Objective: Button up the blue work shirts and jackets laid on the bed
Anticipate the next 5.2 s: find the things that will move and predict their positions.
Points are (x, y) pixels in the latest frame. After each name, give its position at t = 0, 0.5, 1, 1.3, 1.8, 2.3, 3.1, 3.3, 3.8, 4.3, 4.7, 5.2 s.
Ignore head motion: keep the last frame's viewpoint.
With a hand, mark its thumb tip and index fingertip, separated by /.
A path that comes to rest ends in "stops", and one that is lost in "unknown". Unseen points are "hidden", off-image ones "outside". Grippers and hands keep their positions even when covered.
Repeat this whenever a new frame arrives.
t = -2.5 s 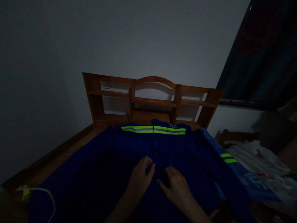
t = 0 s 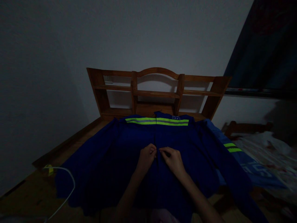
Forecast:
left hand: (155, 151)/(157, 152) (156, 154)/(155, 153) (155, 153)/(154, 151) (155, 153)/(154, 151) (155, 155)/(154, 151) (154, 152)/(153, 150) (158, 155)/(155, 153) (154, 152)/(150, 148) (156, 193)/(155, 186) (158, 185)/(158, 184) (156, 188)/(158, 189) (153, 190)/(158, 187)
right hand: (163, 152)/(158, 150) (160, 155)/(158, 154) (158, 155)/(157, 154) (158, 155)/(157, 153) (158, 155)/(157, 153) (158, 154)/(158, 151) (159, 152)/(159, 153) (163, 152)/(161, 149) (164, 198)/(162, 187) (166, 194)/(163, 188) (164, 191)/(162, 186) (164, 190)/(160, 189)

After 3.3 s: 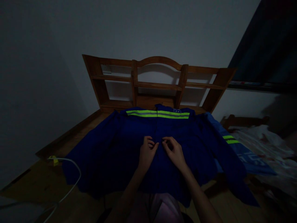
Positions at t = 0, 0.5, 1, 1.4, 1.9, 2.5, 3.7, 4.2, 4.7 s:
left hand: (157, 144)/(153, 140) (159, 180)/(157, 174) (161, 174)/(161, 173) (159, 176)/(161, 177) (156, 177)/(160, 176) (161, 176)/(160, 175) unknown
right hand: (165, 143)/(164, 141) (166, 184)/(165, 175) (168, 181)/(166, 176) (167, 179)/(165, 174) (167, 178)/(163, 177) (166, 179)/(162, 177) (166, 172)/(166, 175) (167, 171)/(167, 174) (168, 168)/(168, 170)

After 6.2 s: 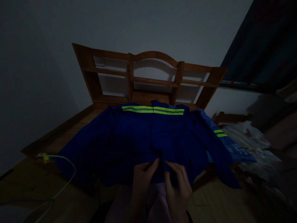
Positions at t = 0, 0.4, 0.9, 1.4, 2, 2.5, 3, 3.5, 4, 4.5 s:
dark blue work shirt with reflective stripes: (153, 142) (153, 142) (152, 141) (153, 142) (152, 142) (153, 143) (153, 147) (151, 138) (150, 133) (150, 132)
left hand: (159, 160)/(160, 164) (160, 162)/(160, 165) (160, 164)/(161, 163) (159, 163)/(160, 162) (159, 165)/(159, 165) (157, 166)/(158, 166) (159, 172)/(162, 173) (162, 161)/(161, 167) (158, 151)/(154, 156) (156, 151)/(153, 161)
right hand: (169, 172)/(167, 164) (168, 173)/(167, 164) (169, 174)/(168, 167) (166, 175)/(164, 167) (167, 174)/(165, 169) (166, 172)/(164, 167) (163, 176)/(160, 166) (165, 163)/(162, 160) (161, 161)/(156, 153) (160, 158)/(159, 155)

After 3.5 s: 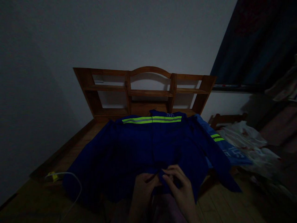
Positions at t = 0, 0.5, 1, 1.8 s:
dark blue work shirt with reflective stripes: (152, 154) (151, 148) stops
left hand: (163, 175)/(164, 181) (159, 166)/(156, 170) (157, 165)/(156, 176) (159, 168)/(158, 174)
right hand: (166, 176)/(164, 173) (162, 175)/(158, 168) (162, 172)/(160, 169) (163, 171)/(162, 166)

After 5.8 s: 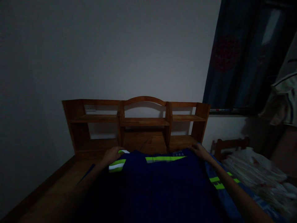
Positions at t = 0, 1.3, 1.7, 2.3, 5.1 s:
dark blue work shirt with reflective stripes: (155, 191) (144, 194) (142, 208) (143, 198) (135, 212)
left hand: (123, 153)/(126, 151) (112, 146)/(113, 145) unknown
right hand: (188, 147)/(191, 150) (175, 146)/(175, 145) (169, 161)/(166, 157) (161, 148)/(158, 147) outside

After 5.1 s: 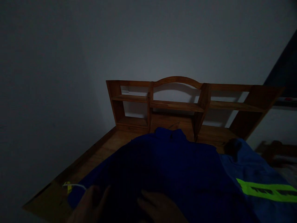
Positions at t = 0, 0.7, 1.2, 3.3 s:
dark blue work shirt with reflective stripes: (165, 183) (158, 183) (164, 201) (168, 181)
right hand: (143, 222)/(138, 198) (140, 184)/(140, 167) (117, 188)/(115, 166) (225, 170)/(225, 164)

